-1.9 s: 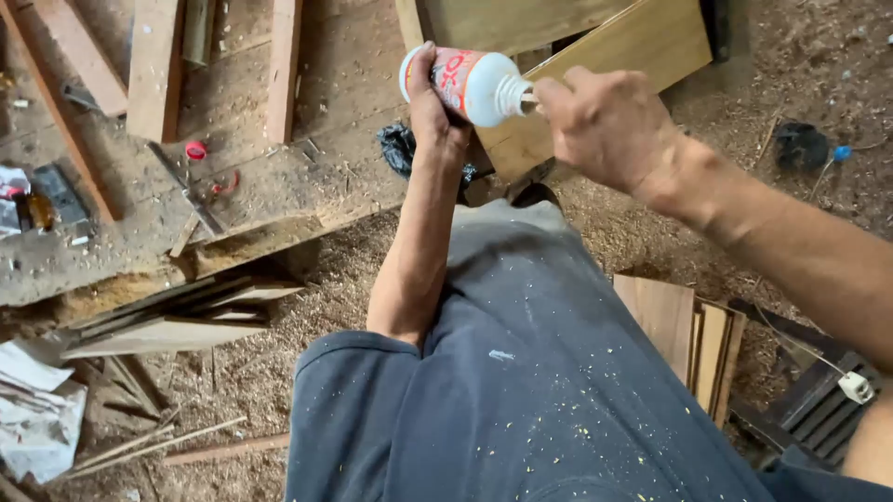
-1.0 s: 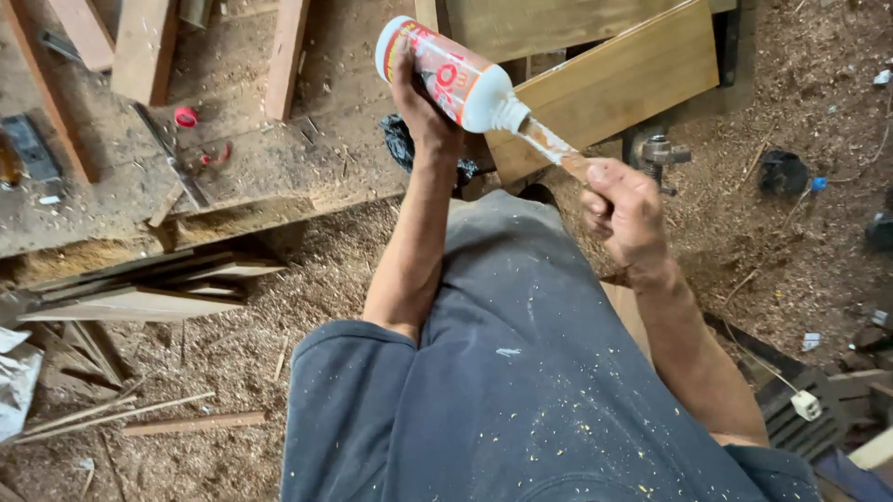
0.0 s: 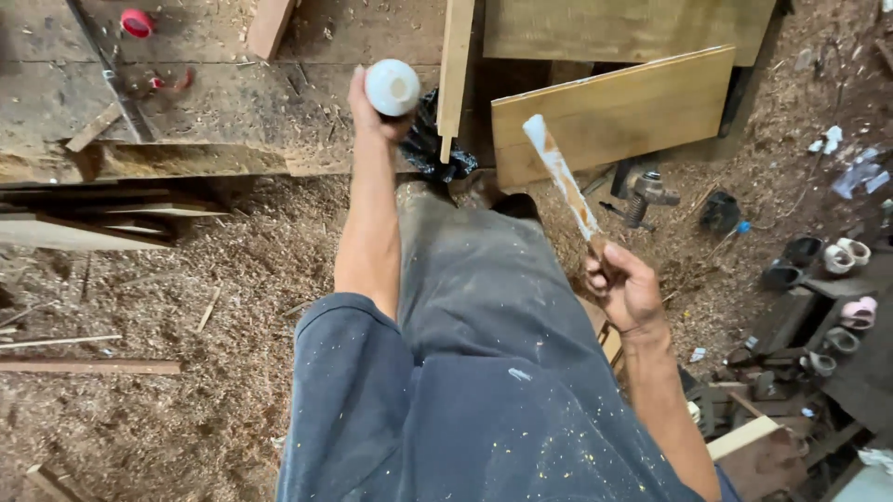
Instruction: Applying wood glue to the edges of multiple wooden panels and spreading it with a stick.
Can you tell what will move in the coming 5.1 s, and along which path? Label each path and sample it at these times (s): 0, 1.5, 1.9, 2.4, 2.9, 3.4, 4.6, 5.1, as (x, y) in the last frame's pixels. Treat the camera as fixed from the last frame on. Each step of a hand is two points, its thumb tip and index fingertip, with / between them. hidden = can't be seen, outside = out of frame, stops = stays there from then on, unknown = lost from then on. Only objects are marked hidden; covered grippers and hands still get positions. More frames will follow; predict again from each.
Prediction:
white glue bottle with red-orange label: (391, 89) (348, 69) stops
flat wooden glue stick: (568, 188) (673, 210) (649, 165) (640, 170) (685, 193) (680, 206) (654, 226) (618, 237)
short yellowish wooden panel: (614, 114) (619, 119) (639, 146) (650, 164) (638, 161) (655, 163) stops
left hand: (358, 68)/(385, 68) (545, 154)/(532, 140) (568, 188)/(569, 170) (599, 198)/(609, 179) (572, 190)/(582, 166) (589, 200)/(610, 177) (588, 204)/(605, 181) (590, 204)/(602, 182)
right hand: (604, 251)/(595, 253) (647, 263)/(658, 235) (617, 213)/(641, 197) (609, 215)/(634, 196) (676, 251)/(681, 228) (672, 267)/(680, 242) (672, 284)/(670, 254) (636, 311)/(638, 276)

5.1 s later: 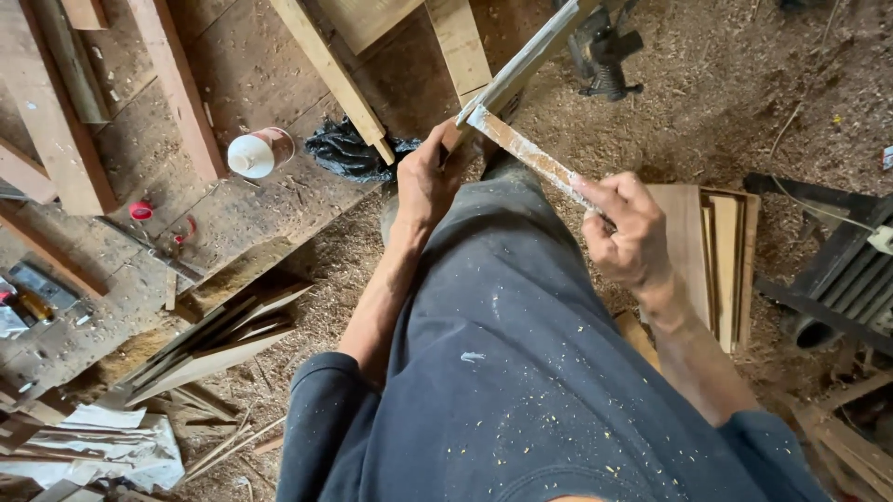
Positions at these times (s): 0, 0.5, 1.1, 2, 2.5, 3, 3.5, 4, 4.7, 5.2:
flat wooden glue stick: (532, 155) (528, 159) (631, 39) outside outside outside outside (725, 1) outside (462, 52)
short yellowish wooden panel: (532, 59) (527, 64) (520, 67) (528, 50) (544, 29) (550, 29) (556, 29) (562, 28) (522, 19) (510, 4)
left hand: (471, 148)/(462, 123) (467, 150)/(460, 119) (451, 153)/(448, 125) (430, 154)/(414, 145) (429, 149)/(417, 137) (437, 141)/(426, 125) (438, 142)/(433, 133) (441, 139)/(442, 135) (431, 131)/(422, 116) (310, 166)/(271, 193)
right hand: (598, 216)/(572, 182) (599, 217)/(571, 184) (674, 83)/(664, 69) (724, 16)/(704, 2) (690, 46)/(671, 30) (696, 41)/(673, 32) (719, 14)/(694, 18) (728, 20)/(715, 31) (700, 16)/outside (514, 83)/(505, 63)

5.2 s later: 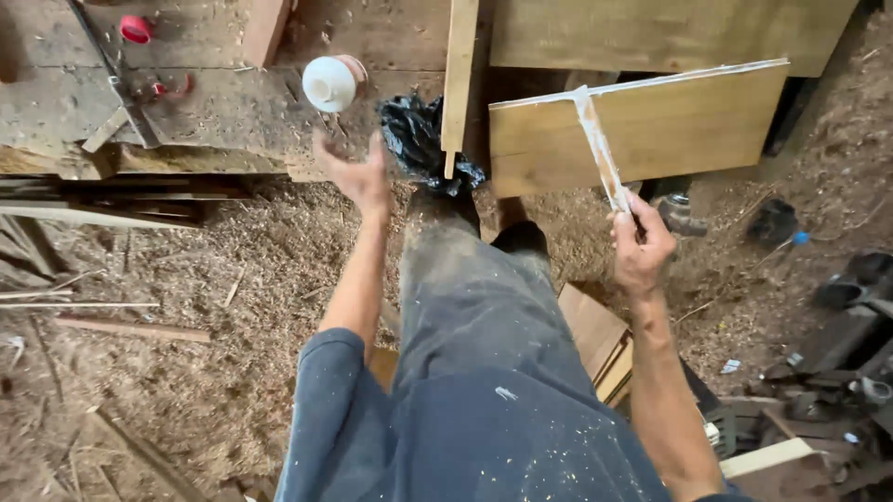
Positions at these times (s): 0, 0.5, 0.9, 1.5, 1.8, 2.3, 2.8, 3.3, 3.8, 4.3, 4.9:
white glue bottle with red-orange label: (333, 81) (397, 102) (487, 170) (590, 311) (584, 316) (592, 314) (556, 164) (537, 190) (524, 159) (442, 126) (353, 54)
flat wooden glue stick: (601, 153) (540, 196) (634, 287) (690, 388) (680, 400) (640, 318) (648, 292) (610, 301) (598, 281) (579, 238) (575, 210)
left hand: (380, 130)/(321, 127) (426, 104)/(379, 70) (467, 173)/(474, 128) (565, 319)/(615, 269) (555, 313)/(614, 278) (576, 347)/(557, 248) (521, 98)/(543, 109) (500, 126)/(522, 116) (485, 99)/(520, 77) (407, 91)/(420, 98) (328, 38)/(359, 34)
right hand: (624, 212)/(630, 193) (620, 262)/(631, 239) (698, 348)/(704, 342) (673, 387)/(688, 370) (702, 420)/(706, 403) (659, 325)/(648, 307) (697, 339)/(677, 311) (619, 320)/(596, 303) (625, 316)/(616, 321) (618, 322)/(608, 310) (586, 297)/(568, 278)

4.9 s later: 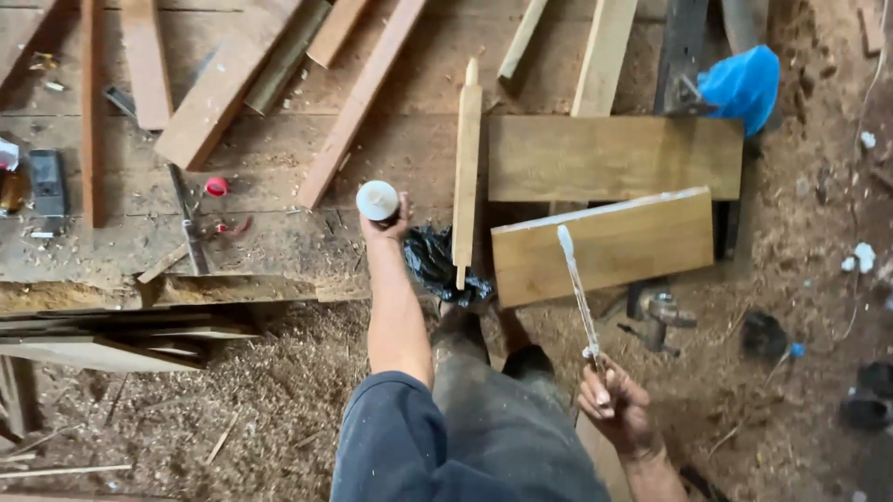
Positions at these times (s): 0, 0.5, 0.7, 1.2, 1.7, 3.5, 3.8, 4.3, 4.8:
flat wooden glue stick: (580, 297) (667, 320) (689, 339) (782, 309) (739, 274) (814, 302) (785, 290) (768, 300) (751, 283)
short yellowish wooden panel: (603, 247) (603, 247) (609, 243) (776, 269) (883, 301) (854, 287) (858, 288) (833, 287) (842, 287)
left hand: (361, 194)/(384, 190) (487, 277)/(469, 263) (513, 264)/(476, 254) (605, 288)/(600, 283) (643, 305)/(673, 249) (619, 303)/(643, 261) (621, 302)/(645, 261) (612, 307)/(636, 264) (625, 303)/(648, 256)
right hand: (608, 376)/(587, 360) (669, 384)/(656, 390) (687, 390)/(657, 403) (755, 352)/(768, 335) (699, 307)/(721, 299) (830, 318)/(837, 327) (810, 319)/(813, 324) (774, 308)/(777, 312) (743, 333)/(755, 327)

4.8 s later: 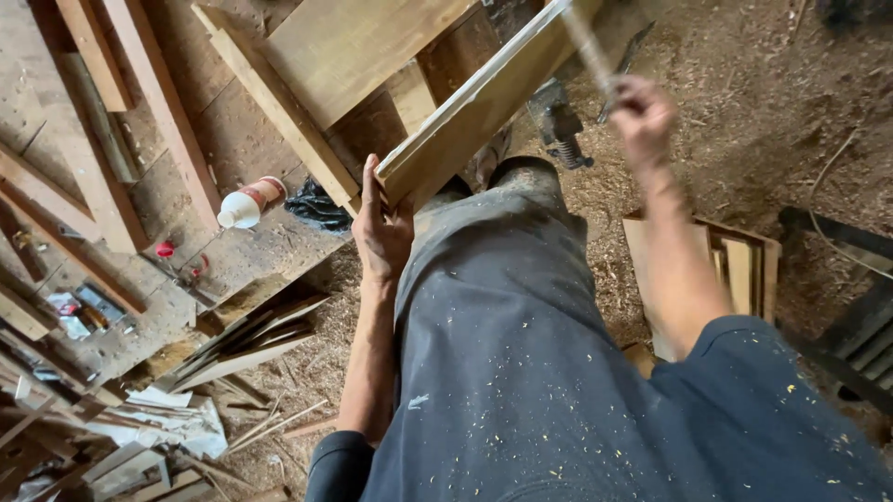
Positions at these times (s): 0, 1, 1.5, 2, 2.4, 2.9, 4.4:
flat wooden glue stick: (590, 53) (550, 85) (553, 98) (615, 34) (637, 20) outside (459, 193)
short yellowish wooden panel: (488, 105) (479, 115) (479, 114) (482, 113) (491, 111) (488, 107) (467, 128)
left hand: (411, 195)/(367, 157) (410, 198)/(360, 161) (411, 207)/(377, 172) (407, 208)/(374, 177) (407, 212)/(377, 175) (409, 211)/(380, 176) (411, 200)/(383, 170)
right hand: (609, 117)/(614, 105) (592, 131)/(578, 113) (617, 127)/(593, 110) (660, 66)/(653, 42) (668, 49)/(665, 26) (684, 24)/(686, 1) (501, 243)/(502, 223)

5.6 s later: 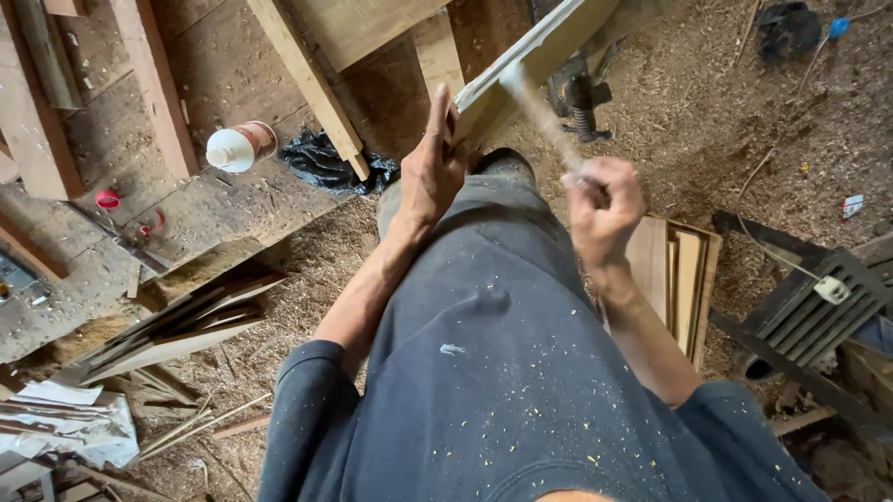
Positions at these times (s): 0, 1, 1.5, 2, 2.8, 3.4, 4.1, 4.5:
flat wooden glue stick: (546, 123) (562, 83) (505, 133) (628, 21) (688, 22) (665, 25) (612, 56) (598, 57)
short yellowish wooden panel: (533, 63) (549, 60) (564, 58) (558, 68) (554, 65) (549, 73) stops
left hand: (459, 146)/(440, 98) (465, 158)/(432, 105) (467, 162)/(433, 124) (465, 161)/(433, 122) (453, 170)/(425, 126) (452, 174)/(422, 124) (464, 169)/(427, 129) (464, 173)/(429, 129)
right hand: (577, 170)/(587, 174) (602, 129)/(605, 125) (554, 159)/(560, 156) (661, 50)/(662, 47) (703, 33)/(689, 33) (693, 43)/(683, 41) (650, 84)/(639, 76) (648, 85)/(635, 74)

